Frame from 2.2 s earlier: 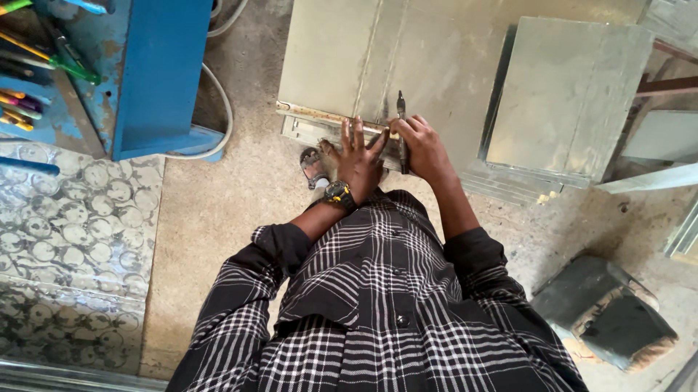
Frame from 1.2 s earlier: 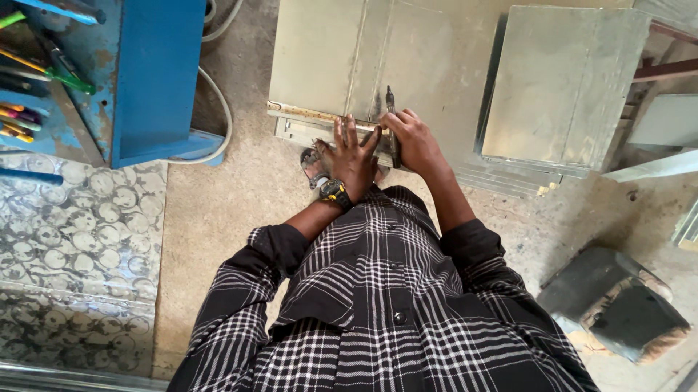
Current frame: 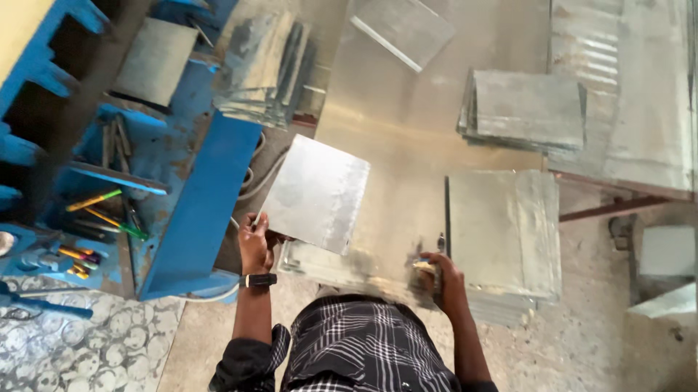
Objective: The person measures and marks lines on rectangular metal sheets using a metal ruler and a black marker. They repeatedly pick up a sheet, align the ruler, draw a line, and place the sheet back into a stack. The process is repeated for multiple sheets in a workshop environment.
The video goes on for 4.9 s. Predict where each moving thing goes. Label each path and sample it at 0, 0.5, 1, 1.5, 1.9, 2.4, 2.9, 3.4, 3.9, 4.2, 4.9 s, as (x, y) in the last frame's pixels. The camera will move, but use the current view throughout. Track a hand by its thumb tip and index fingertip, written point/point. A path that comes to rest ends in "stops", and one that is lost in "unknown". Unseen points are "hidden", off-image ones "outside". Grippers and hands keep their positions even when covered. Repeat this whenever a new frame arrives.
black marker: (440, 272) (433, 253) (431, 266) (467, 276) (504, 314) (516, 318) (439, 263) (358, 221) (374, 194) stops
small tape measure with metal blade: (423, 267) (415, 248) (418, 259) (453, 265) (490, 299) (496, 301) (422, 257) (345, 219) (329, 186) (333, 184) (334, 180)
rectangular metal sheet: (316, 194) (277, 70) (274, 59) (250, 60) stops
rectangular metal sheet: (502, 231) (502, 231) (502, 231) (502, 231) (484, 225) (445, 217) (318, 217) (325, 227) stops
left hand: (263, 214)/(263, 217) (236, 90)/(232, 89) (247, 87)/(234, 88) (408, 212)/(407, 211) (445, 218)/(438, 222) (409, 200)/(409, 209) (286, 201)/(289, 201) (337, 209)/(337, 213) (287, 168)/(282, 172) (295, 172)/(289, 177) (354, 201)/(349, 183)
right hand: (423, 270)/(431, 261) (410, 251)/(423, 243) (414, 262)/(426, 253) (445, 265)/(462, 266) (482, 299)/(500, 301) (489, 301)/(511, 306) (414, 259)/(430, 254) (343, 225)/(348, 218) (367, 195)/(365, 189) (368, 193)/(368, 182) (373, 194)/(367, 183)

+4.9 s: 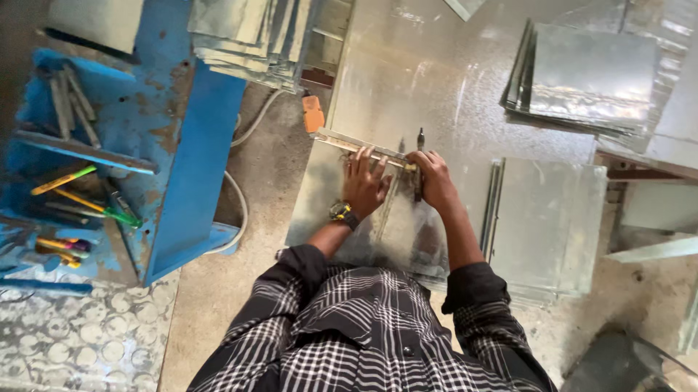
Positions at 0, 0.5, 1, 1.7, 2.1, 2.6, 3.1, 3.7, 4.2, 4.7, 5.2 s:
black marker: (419, 166) (429, 170) (435, 167) (447, 152) (445, 152) (441, 154) (441, 155) (447, 162) (439, 177) (417, 232) (414, 237)
small tape measure with metal blade: (366, 151) (376, 155) (379, 157) (376, 156) (373, 157) (372, 157) (372, 158) (377, 157) (379, 156) (356, 210) (355, 216)
left hand: (390, 176)/(385, 155) (397, 180)/(392, 158) (417, 190)/(410, 163) (424, 197)/(417, 165) (424, 198)/(417, 164) (424, 198)/(417, 166) (423, 198)/(417, 165) (424, 197)/(417, 165) (421, 199)/(416, 166) (401, 248)/(393, 217) (399, 251)/(390, 222)
right hand: (414, 170)/(408, 157) (423, 173)/(419, 162) (434, 173)/(425, 159) (424, 154)/(425, 149) (424, 158)/(426, 154) (421, 161)/(423, 156) (423, 160)/(423, 155) (436, 151)/(435, 137) (427, 177)/(431, 162) (401, 231)/(406, 221) (399, 237)/(403, 228)

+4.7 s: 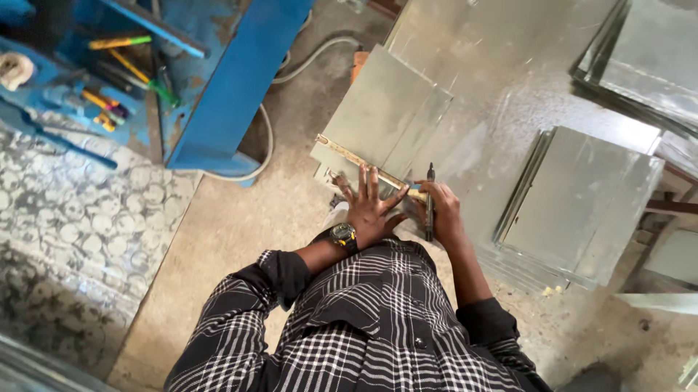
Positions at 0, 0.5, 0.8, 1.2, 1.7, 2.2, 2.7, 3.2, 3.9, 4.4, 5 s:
black marker: (430, 203) (424, 209) (425, 209) (432, 204) (445, 183) (442, 181) (443, 183) (445, 182) (450, 185) (429, 206) (461, 211)
small tape measure with metal blade: (373, 170) (370, 177) (372, 178) (373, 178) (370, 171) (372, 170) (373, 166) (373, 166) (374, 166) (379, 172) (449, 202)
rectangular metal sheet: (382, 118) (382, 118) (382, 118) (382, 118) (382, 118) (382, 118) (382, 118) (382, 118) (382, 118) (382, 118) (406, 149)
left hand: (407, 219)/(407, 187) (404, 223)/(402, 193) (406, 224)/(405, 193) (407, 227)/(406, 193) (406, 227)/(410, 191) (408, 228)/(416, 188) (411, 227)/(418, 187) (413, 227)/(418, 184) (413, 225)/(420, 186) (406, 207)/(404, 182) (366, 168)/(348, 159)
right hand: (414, 199)/(422, 189) (409, 205)/(416, 197) (410, 206)/(418, 197) (412, 203)/(422, 189) (421, 186)/(422, 177) (419, 186)/(422, 178) (421, 184)/(423, 177) (425, 178)/(427, 170) (431, 178)/(434, 169) (419, 202)/(419, 188) (442, 201)/(453, 189)

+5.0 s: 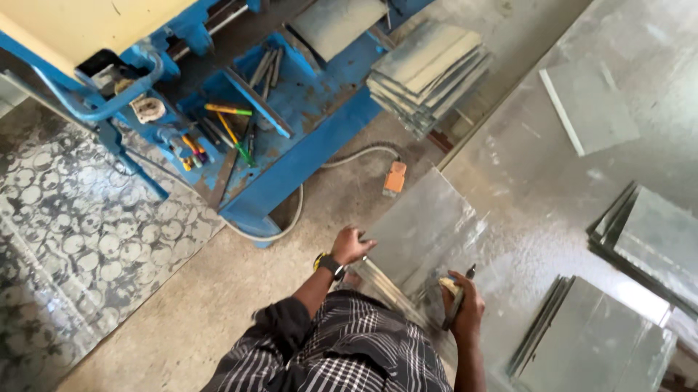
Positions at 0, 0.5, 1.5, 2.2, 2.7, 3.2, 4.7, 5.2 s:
black marker: (458, 298) (484, 284) (481, 297) outside outside outside hidden hidden
small tape measure with metal blade: (448, 287) (477, 268) (478, 280) (517, 368) outside (535, 389) hidden hidden
rectangular metal sheet: (420, 229) (407, 113) (413, 84) stops
rectangular metal sheet: (594, 343) (594, 343) (594, 343) (594, 343) (579, 345) (565, 338) hidden hidden
left hand: (379, 241)/(364, 231) (353, 124)/(351, 119) (399, 107)/(397, 103) (537, 259)/(536, 242) (526, 251)/(518, 238) (486, 245)/(492, 242) outside outside
right hand: (442, 285)/(454, 276) (467, 264)/(487, 265) (470, 277)/(492, 279) (507, 360)/(525, 380) (524, 387)/outside (526, 378)/outside unknown

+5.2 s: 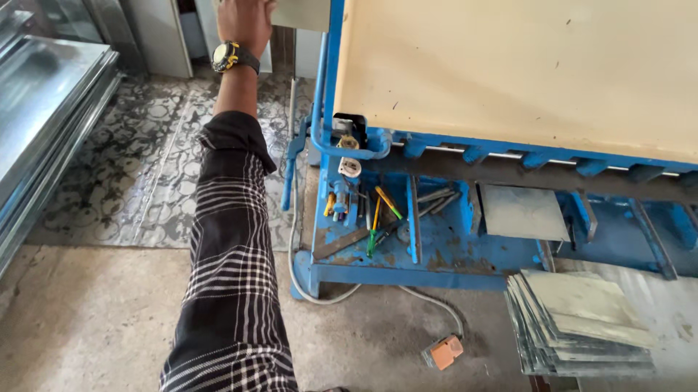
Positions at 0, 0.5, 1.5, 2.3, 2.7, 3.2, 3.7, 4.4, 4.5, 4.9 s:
small tape measure with metal blade: hidden outside hidden outside outside outside outside (450, 364) (450, 362) (448, 359)
rectangular metal sheet: hidden hidden hidden outside outside outside (415, 373) (400, 355) stops
left hand: (257, 13)/(255, 2) (200, 17)/(206, 12) outside (383, 263)/(381, 261) outside (437, 337)/(427, 327) (409, 353)/(414, 314) (421, 338)/(434, 323) (423, 359)/(443, 351) outside/(452, 390)
right hand: (472, 379)/(498, 382) outside (477, 388)/outside outside outside outside outside outside stops

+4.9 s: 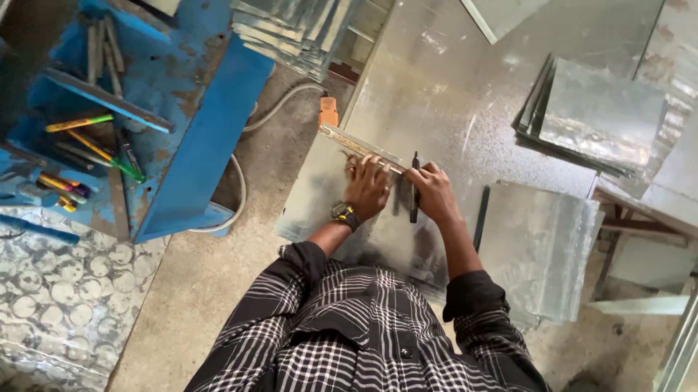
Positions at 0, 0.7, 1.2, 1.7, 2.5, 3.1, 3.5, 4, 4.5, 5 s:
black marker: (414, 188) (420, 185) (445, 159) (437, 155) (433, 161) (433, 162) (438, 162) (430, 187) (430, 194) (389, 247)
small tape measure with metal blade: (365, 152) (368, 153) (376, 160) (369, 159) (366, 159) (366, 159) (368, 160) (373, 160) (374, 163) (337, 214)
left hand: (388, 185)/(391, 164) (411, 203)/(407, 168) (416, 201)/(408, 170) (416, 201)/(408, 171) (416, 203)/(408, 173) (415, 204)/(408, 175) (416, 203)/(409, 173) (413, 203)/(409, 173) (413, 207)/(411, 175) (374, 261)/(371, 228)
right hand: (417, 187)/(407, 176) (420, 184)/(413, 172) (427, 149)/(418, 149) (413, 162)/(415, 154) (412, 169)/(411, 161) (410, 169)/(410, 160) (415, 162)/(416, 157) (420, 187)/(424, 169) (418, 188)/(426, 179) (376, 242)/(381, 230)

